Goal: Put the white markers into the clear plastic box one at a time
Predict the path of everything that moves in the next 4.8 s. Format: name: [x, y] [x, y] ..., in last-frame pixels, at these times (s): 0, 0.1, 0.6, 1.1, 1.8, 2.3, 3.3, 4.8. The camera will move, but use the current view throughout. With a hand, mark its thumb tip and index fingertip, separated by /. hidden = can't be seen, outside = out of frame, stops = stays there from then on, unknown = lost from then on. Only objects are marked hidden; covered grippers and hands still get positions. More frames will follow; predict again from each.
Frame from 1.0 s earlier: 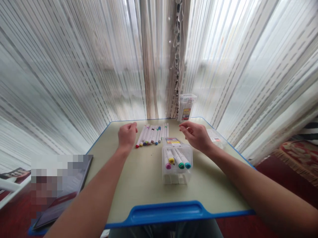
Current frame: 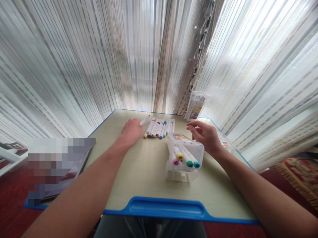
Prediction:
white marker with red ends: [143, 122] [144, 119] [165, 106] [174, 106] [175, 116] [176, 117] [202, 120] [180, 117]
left hand: [141, 127]/[141, 128] [141, 123]/[142, 123] [169, 116]/[165, 113] [184, 110]/[179, 110] [169, 113]/[168, 114] [167, 115]/[165, 114] [184, 125]/[184, 121] [165, 113]/[171, 115]
right hand: [189, 127]/[187, 128] [189, 127]/[187, 128] [195, 120]/[190, 123] [199, 121]/[195, 113] [193, 123]/[192, 119] [193, 121]/[192, 119] [192, 124]/[192, 123] [201, 116]/[197, 116]

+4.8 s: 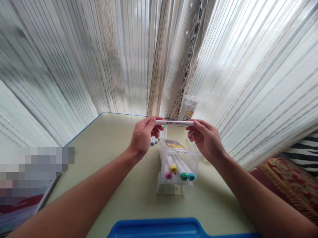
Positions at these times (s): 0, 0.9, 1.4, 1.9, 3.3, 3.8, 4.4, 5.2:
white marker with red ends: [173, 123] [172, 122] [171, 121] [171, 121] [171, 122] [171, 123] [169, 124] [166, 127]
left hand: [157, 118]/[163, 120] [154, 118]/[157, 120] [153, 117]/[156, 120] [151, 119]/[155, 120] [152, 121]/[154, 121] [153, 120]/[154, 121] [153, 113]/[151, 124] [147, 110]/[147, 126]
right hand: [194, 122]/[190, 121] [194, 121]/[190, 121] [194, 121]/[191, 122] [194, 121]/[192, 122] [193, 122]/[190, 122] [193, 122]/[190, 122] [191, 123]/[188, 123] [190, 125]/[187, 128]

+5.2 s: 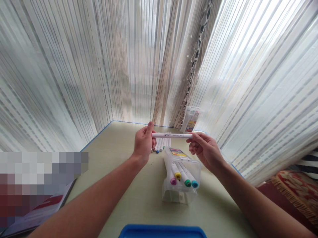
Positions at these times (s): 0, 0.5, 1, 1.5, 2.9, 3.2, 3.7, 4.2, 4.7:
left hand: [154, 121]/[154, 134] [159, 123]/[157, 133] [158, 126]/[158, 132] [159, 129]/[159, 132] [158, 131]/[160, 131] [158, 131]/[160, 131] [159, 131]/[160, 131] [159, 132]/[161, 130] [168, 134]/[164, 134]

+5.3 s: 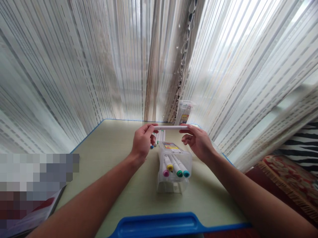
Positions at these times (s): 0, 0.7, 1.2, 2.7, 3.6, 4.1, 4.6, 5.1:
right hand: [187, 126]/[182, 126] [181, 130]/[180, 129] [185, 126]/[182, 127] [183, 128]/[180, 130] [182, 130]/[180, 129] stops

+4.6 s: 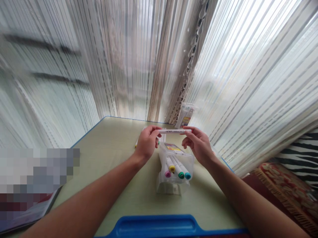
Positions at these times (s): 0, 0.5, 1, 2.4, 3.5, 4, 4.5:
left hand: [159, 132]/[162, 132] [157, 130]/[161, 130] [168, 131]/[166, 127] [159, 129]/[160, 127] [165, 130]/[164, 126] [154, 129]/[157, 128] [156, 132]/[157, 129]

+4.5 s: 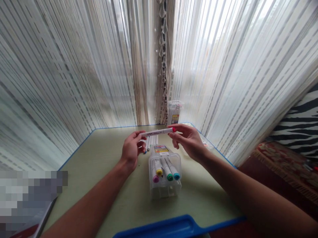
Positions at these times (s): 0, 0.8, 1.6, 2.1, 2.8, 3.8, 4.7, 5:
left hand: [143, 136]/[145, 133] [154, 135]/[154, 130] stops
right hand: [170, 136]/[169, 128] [174, 132]/[171, 128] stops

